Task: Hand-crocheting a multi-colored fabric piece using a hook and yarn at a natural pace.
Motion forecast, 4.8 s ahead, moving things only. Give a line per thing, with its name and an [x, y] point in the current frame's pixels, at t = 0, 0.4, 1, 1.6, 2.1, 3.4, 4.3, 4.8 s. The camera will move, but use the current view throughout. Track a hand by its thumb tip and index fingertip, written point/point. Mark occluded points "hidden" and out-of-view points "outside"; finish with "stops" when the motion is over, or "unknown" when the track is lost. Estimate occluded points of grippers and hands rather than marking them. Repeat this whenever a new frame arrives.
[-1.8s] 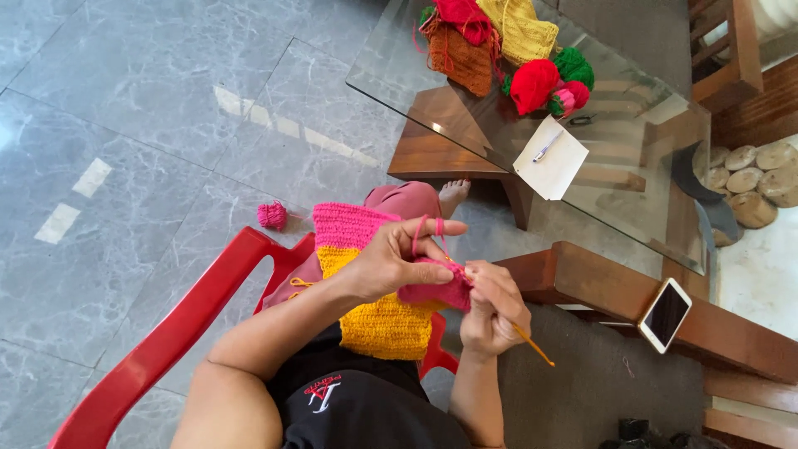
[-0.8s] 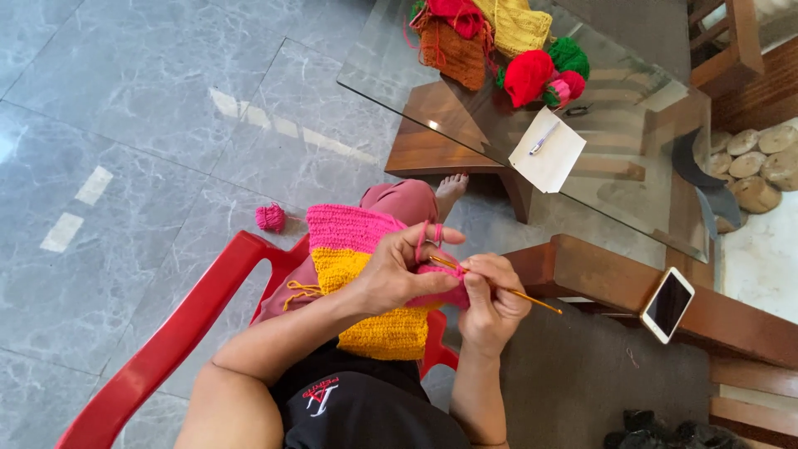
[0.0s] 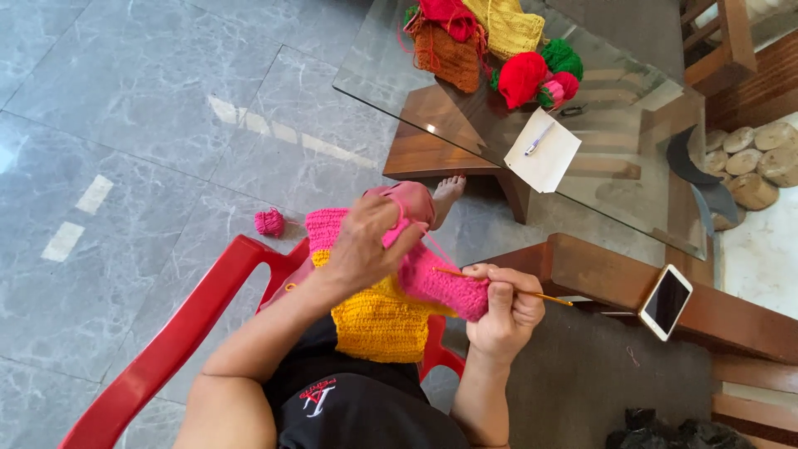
orange crochet hook: [505, 287] [504, 291] [500, 288] [525, 304] [487, 297] [518, 304] [501, 290] [512, 292]
left hand: [422, 225]/[402, 238] [450, 312]/[449, 198] [447, 292]/[449, 208] [442, 283]/[459, 224] [462, 287]/[460, 219] [435, 281]/[431, 275] [457, 294]/[454, 203] [445, 300]/[466, 232]
right hand: [502, 283]/[492, 277] [493, 284]/[487, 276] [495, 287]/[487, 280] [532, 306]/[516, 298] [477, 287]/[472, 282] [520, 308]/[512, 294] [501, 288]/[490, 276] [517, 288]/[497, 284]

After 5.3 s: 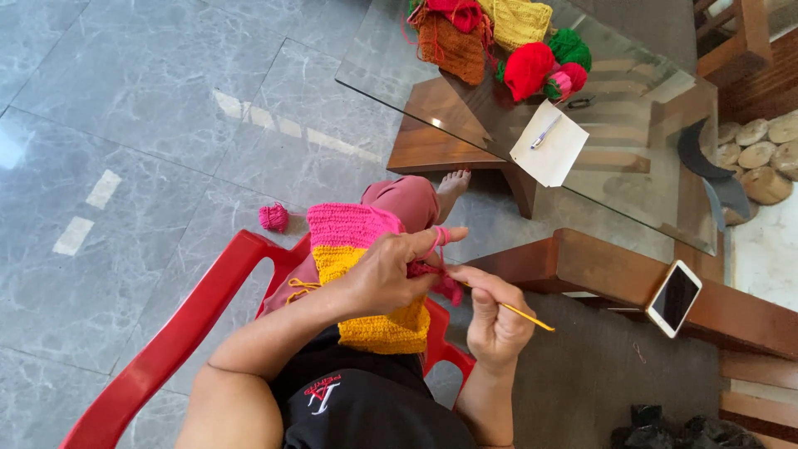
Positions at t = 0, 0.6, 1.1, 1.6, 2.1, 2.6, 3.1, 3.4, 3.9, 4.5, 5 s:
orange crochet hook: [499, 301] [481, 302] [519, 307] [505, 277] [484, 290] [525, 308] [512, 277] [530, 284] [525, 308] [495, 302] [509, 305]
pink and yellow crocheted fabric: [374, 282] [378, 286] [380, 285] [386, 287] [378, 285] [384, 286] [386, 285] [400, 284] stops
small pink yarn ball: [274, 217] [274, 217] [274, 217] [274, 217] [274, 217] [274, 217] [274, 217] [280, 222] [276, 234] stops
left hand: [439, 281]/[468, 236] [451, 281]/[460, 214] [443, 268]/[453, 228] [429, 271]/[449, 216] [469, 286]/[466, 213] [446, 274]/[457, 226] [460, 285]/[473, 228] [419, 247]/[394, 257] [472, 294]/[446, 173] [483, 282]/[439, 163] [462, 292]/[459, 184]
right hand: [477, 289]/[467, 280] [465, 300]/[462, 284] [520, 303]/[499, 292] [512, 275]/[496, 274] [473, 279]/[478, 274] [525, 308]/[508, 292] [524, 273]/[505, 271] [547, 284]/[530, 281] [521, 306]/[511, 292] [482, 284]/[484, 279] [506, 301]/[500, 287]

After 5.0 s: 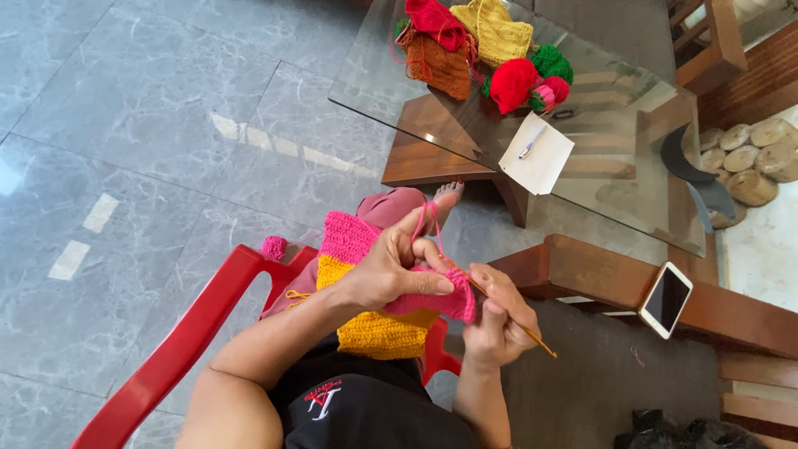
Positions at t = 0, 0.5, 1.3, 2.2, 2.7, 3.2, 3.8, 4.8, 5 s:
orange crochet hook: [499, 307] [518, 321] [477, 289] [489, 272] [506, 291] [498, 308] [486, 306] [518, 297] [492, 293]
left hand: [453, 296]/[447, 193] [436, 294]/[464, 231] [455, 272]/[442, 199] [445, 301]/[446, 217] [441, 308]/[460, 233] [444, 290]/[456, 235] [440, 284]/[448, 224] [416, 281]/[405, 282] [402, 328]/[441, 210]
right hand: [495, 303]/[489, 290] [509, 315]/[501, 304] [470, 282]/[461, 274] [506, 270]/[490, 267] [515, 288]/[496, 287] [476, 295]/[465, 287] [477, 309]/[466, 290] [529, 295]/[511, 300] [502, 289]/[483, 293]

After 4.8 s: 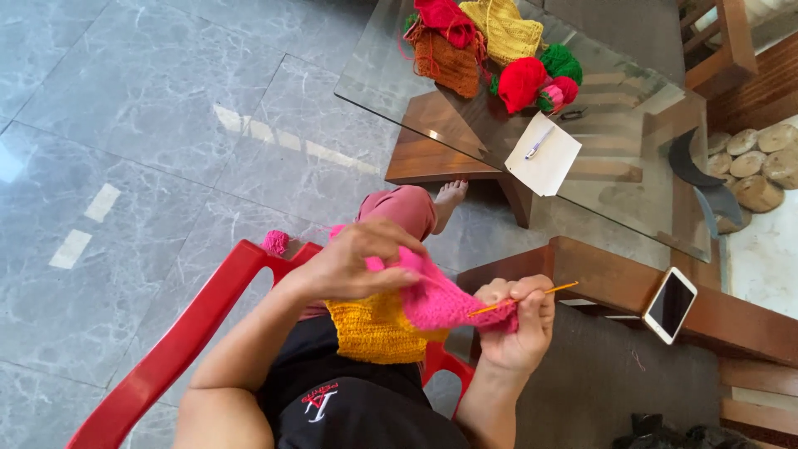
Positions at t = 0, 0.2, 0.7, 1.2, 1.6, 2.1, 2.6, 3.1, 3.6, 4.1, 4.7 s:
orange crochet hook: [522, 298] [496, 293] [481, 305] [514, 325] [515, 306] [479, 295] [508, 323] [514, 329] [500, 295] [518, 295] [499, 318]
pink and yellow crocheted fabric: [397, 297] [387, 295] [379, 291] [382, 293] [382, 294] [375, 290] [381, 295] [380, 294] [379, 292] [393, 296] [388, 294]
small pink yarn ball: [276, 243] [268, 248] hidden hidden hidden hidden hidden hidden hidden hidden [267, 271]
left hand: [420, 280]/[408, 280] [405, 327]/[447, 208] [466, 291]/[437, 195] [446, 289]/[443, 193] [455, 286]/[453, 208] [463, 287]/[448, 205] [433, 284]/[456, 224] [430, 308]/[467, 247] [458, 278]/[452, 215] [436, 269]/[442, 266] [458, 296]/[454, 212]
right hand: [533, 296]/[515, 300] [506, 290]/[487, 293] [472, 298]/[479, 291] [508, 320]/[504, 310] [508, 307]/[501, 295] [466, 283]/[468, 276] [500, 320]/[492, 305] [512, 328]/[501, 318] [494, 292]/[487, 285] [514, 286]/[502, 280] [502, 303]/[500, 297]

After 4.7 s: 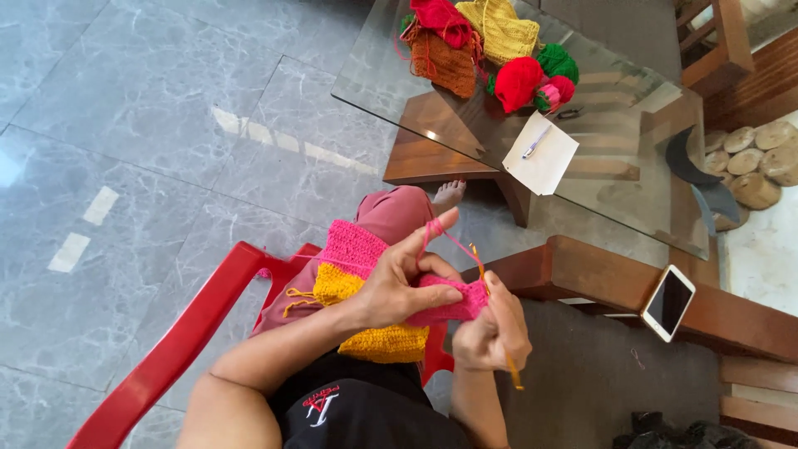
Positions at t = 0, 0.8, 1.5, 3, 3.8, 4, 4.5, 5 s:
orange crochet hook: [496, 318] [513, 299] [509, 308] [510, 291] [476, 303] [473, 307] [520, 318] [510, 292]
left hand: [456, 296]/[451, 213] [437, 289]/[456, 231] [425, 289]/[451, 266] [439, 274]/[440, 274] [455, 286]/[445, 217] [446, 292]/[450, 222] [435, 290]/[452, 249] [427, 276]/[443, 232]
right hand: [500, 303]/[497, 297] [521, 296]/[508, 291] [501, 300]/[492, 292] [521, 292]/[504, 290] [465, 299]/[472, 284] [456, 309]/[459, 294] [521, 316]/[511, 307] [517, 290]/[503, 290]

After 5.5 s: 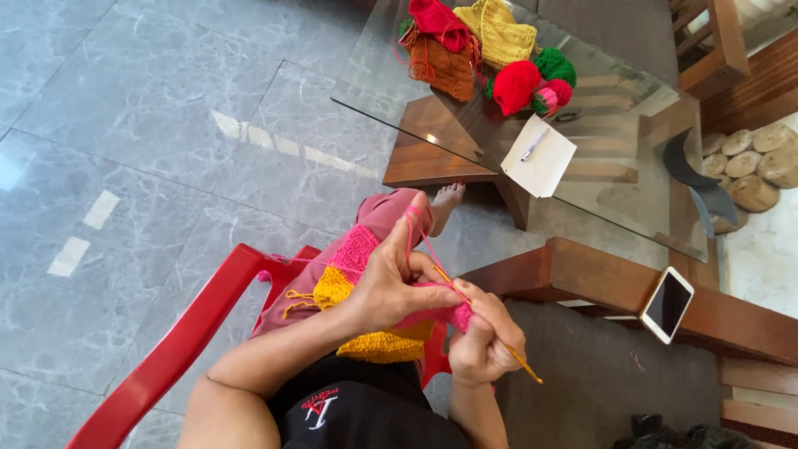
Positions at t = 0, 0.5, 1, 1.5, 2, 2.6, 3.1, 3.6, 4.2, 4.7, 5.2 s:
orange crochet hook: [487, 323] [499, 311] [507, 336] [507, 342] [511, 332] [509, 309] [499, 309] [498, 292] [509, 307] [493, 329] [501, 340]
left hand: [453, 298]/[418, 197] [440, 297]/[419, 197] [423, 304]/[453, 224] [423, 295]/[451, 221] [421, 306]/[461, 247] [451, 314]/[461, 232] [443, 301]/[440, 216] [446, 299]/[451, 234] [439, 295]/[455, 246] [440, 276]/[456, 243] [438, 288]/[447, 250]
right hand: [482, 317]/[478, 305] [491, 310]/[485, 299] [499, 334]/[497, 321] [504, 344]/[498, 331] [510, 334]/[501, 321] [508, 301]/[497, 300] [501, 311]/[489, 299] [511, 297]/[500, 289] [516, 306]/[500, 301] [478, 321]/[484, 302] [496, 340]/[493, 318]

